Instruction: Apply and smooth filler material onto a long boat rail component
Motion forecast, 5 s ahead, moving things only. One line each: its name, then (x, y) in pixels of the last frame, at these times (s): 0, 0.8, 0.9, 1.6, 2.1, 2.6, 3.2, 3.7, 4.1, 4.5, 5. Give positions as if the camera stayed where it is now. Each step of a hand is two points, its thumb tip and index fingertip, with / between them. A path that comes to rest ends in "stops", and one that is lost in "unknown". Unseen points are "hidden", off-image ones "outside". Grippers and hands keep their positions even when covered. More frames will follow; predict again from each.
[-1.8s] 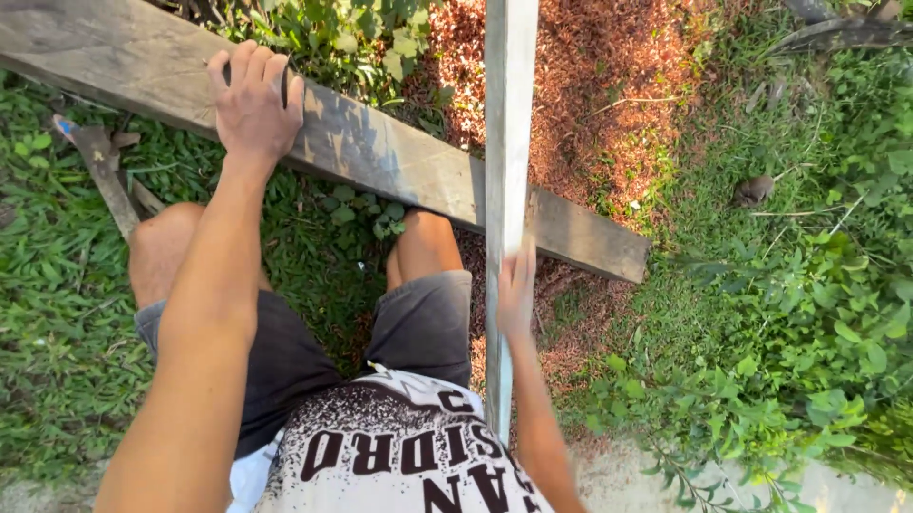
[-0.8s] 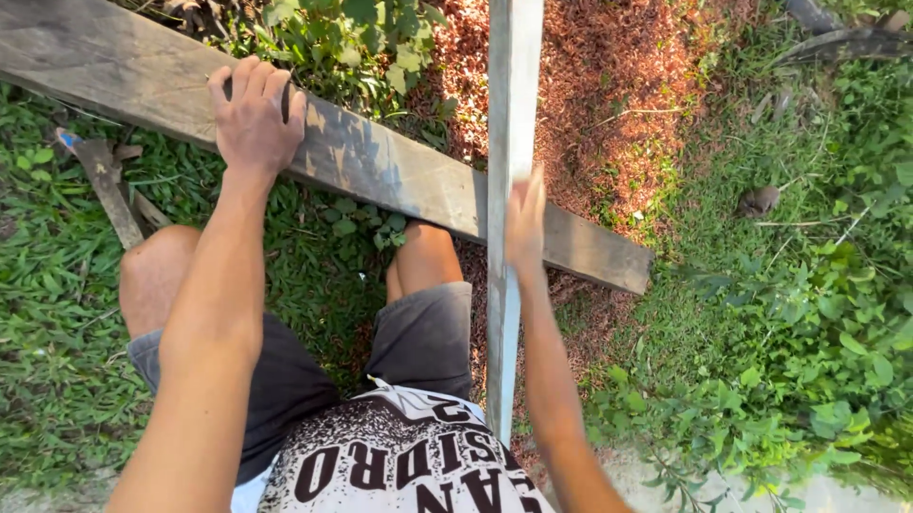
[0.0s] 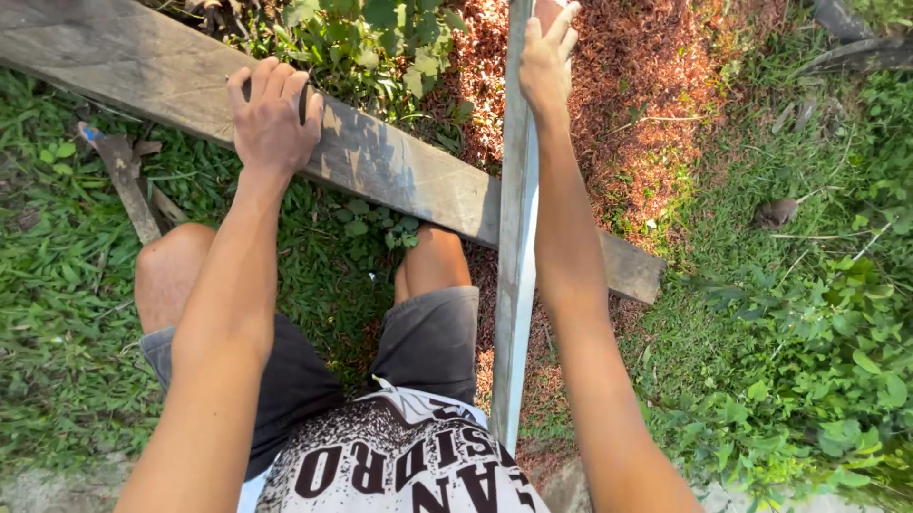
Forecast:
small reddish-brown sandpaper piece: (548, 14) (535, 157) (545, 62) hidden hidden hidden (548, 52) (540, 52) (534, 51) (533, 70) (533, 95)
left hand: (318, 97)/(305, 80) (322, 99)/(311, 83) (324, 97)/(314, 81) (328, 104)/(322, 87) (329, 101)/(322, 81) (328, 104)/(321, 88) (326, 103)/(320, 86) (325, 105)/(316, 88) (326, 101)/(321, 84) (326, 106)/(320, 92) (321, 101)/(313, 85)
right hand: (538, 19)/(546, 6) (525, 164)/(536, 144) (536, 69)/(566, 54) (498, 371)/(528, 348) (536, 11)/outside (499, 368)/(524, 348) (520, 75)/(554, 40) (492, 378)/(525, 351) (501, 81)/(544, 43) (495, 319)/(530, 298) (509, 225)/(529, 203)

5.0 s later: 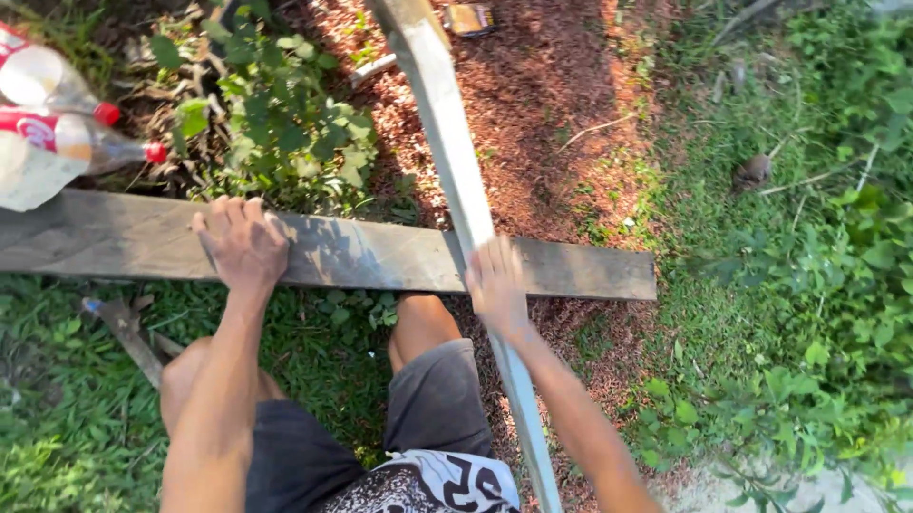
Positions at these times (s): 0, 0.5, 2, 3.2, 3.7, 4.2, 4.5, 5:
small reddish-brown sandpaper piece: (449, 157) (455, 177) hidden (502, 370) (441, 112) (469, 210) (484, 262) (458, 227)
right hand: (468, 273)/(479, 248) (434, 211)/(454, 166) (507, 442)/(524, 406) (492, 381)/(500, 352) (418, 136)/(448, 90) (514, 455)/(540, 420) (468, 277)/(479, 251) (448, 237)/(448, 224)

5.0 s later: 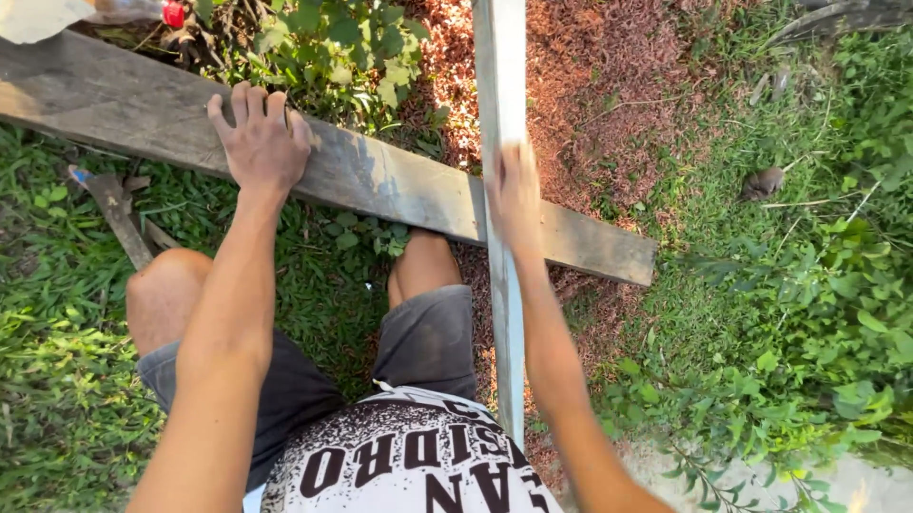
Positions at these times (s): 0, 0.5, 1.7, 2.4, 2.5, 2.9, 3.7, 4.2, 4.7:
small reddish-brown sandpaper piece: (505, 164) hidden (507, 281) (508, 186) (509, 286) (512, 308) (507, 254) (519, 274) (521, 106)
right hand: (493, 173)/(495, 159) (523, 302)/(538, 285) (502, 273)/(521, 260) (497, 183)/(530, 158) (500, 277)/(528, 257) (502, 299)/(524, 286) (500, 241)/(534, 214) (522, 261)/(535, 237) (529, 95)/(545, 76)

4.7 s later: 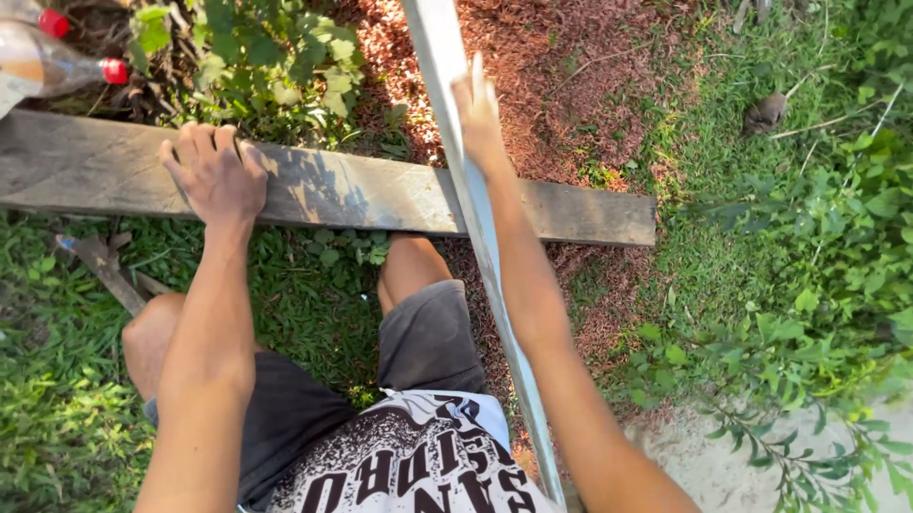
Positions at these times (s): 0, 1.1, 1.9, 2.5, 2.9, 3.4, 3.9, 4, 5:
small reddish-brown sandpaper piece: (462, 93) (465, 51) (483, 203) (467, 175) hidden hidden hidden hidden hidden
left hand: (243, 149)/(231, 138) (251, 151)/(238, 138) (260, 175)/(245, 141) outside outside outside outside outside unknown
right hand: (464, 81)/(482, 56) (456, 49)/(468, 33) (468, 207)/(479, 188) (442, 173)/(474, 149) (443, 182)/(486, 152) (465, 195)/(499, 175) (465, 194)/(490, 178) (469, 201)/(492, 185) (445, 73)/(449, 45)

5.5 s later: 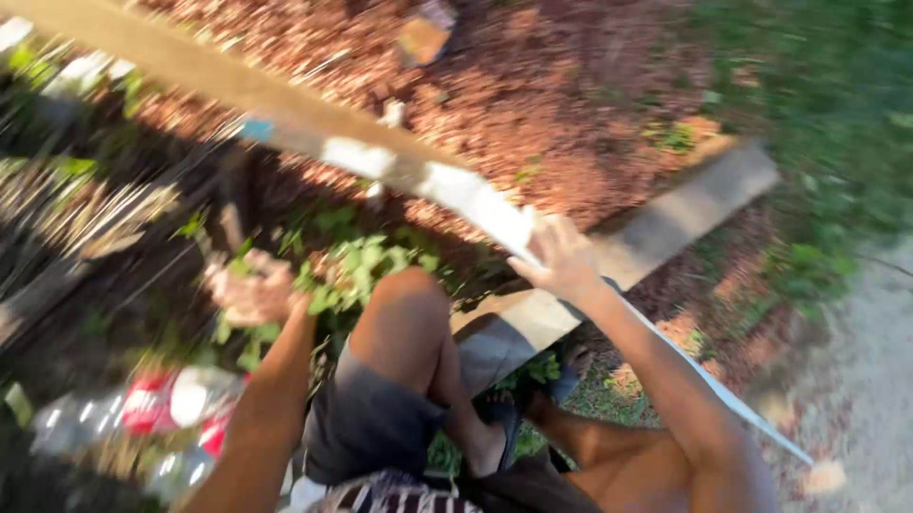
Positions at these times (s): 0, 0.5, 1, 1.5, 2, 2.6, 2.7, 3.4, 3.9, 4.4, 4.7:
left hand: (250, 255)/(224, 274) (238, 254)/(216, 281) (242, 267)/(186, 272) (238, 273)/(194, 267) (239, 271)/(190, 267) (243, 267)/(198, 260) (241, 271)/(195, 262) (249, 267)/(202, 259) stops
right hand: (511, 262)/(529, 216) (378, 151)/(377, 97) (485, 234)/(489, 187) (253, 137)/(228, 81) (234, 133)/(205, 121) (468, 204)/(451, 202) (336, 158)/(329, 110) (451, 228)/(453, 181) (240, 177)/(237, 103) (315, 215)/(301, 139) (307, 221)/(290, 143)

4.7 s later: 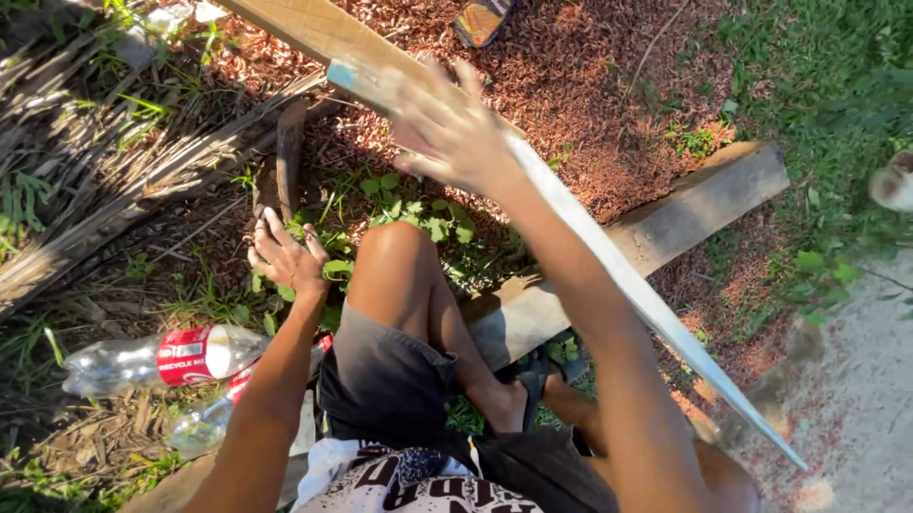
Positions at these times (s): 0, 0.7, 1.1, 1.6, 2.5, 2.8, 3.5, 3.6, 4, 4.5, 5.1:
small reddish-brown sandpaper piece: (409, 134) (279, 85) (528, 204) hidden hidden (447, 104) (478, 108) (416, 53) (434, 105) (440, 110) (448, 116)
right hand: (395, 173)/(389, 100) (277, 105)/(234, 29) (525, 211)/(539, 161) (287, 35)/outside (355, 80)/(343, 29) (437, 112)/(433, 69) (469, 121)/(468, 72) (401, 67)/(408, 10) (419, 130)/(431, 63) (284, 49)/outside (429, 135)/(433, 70)

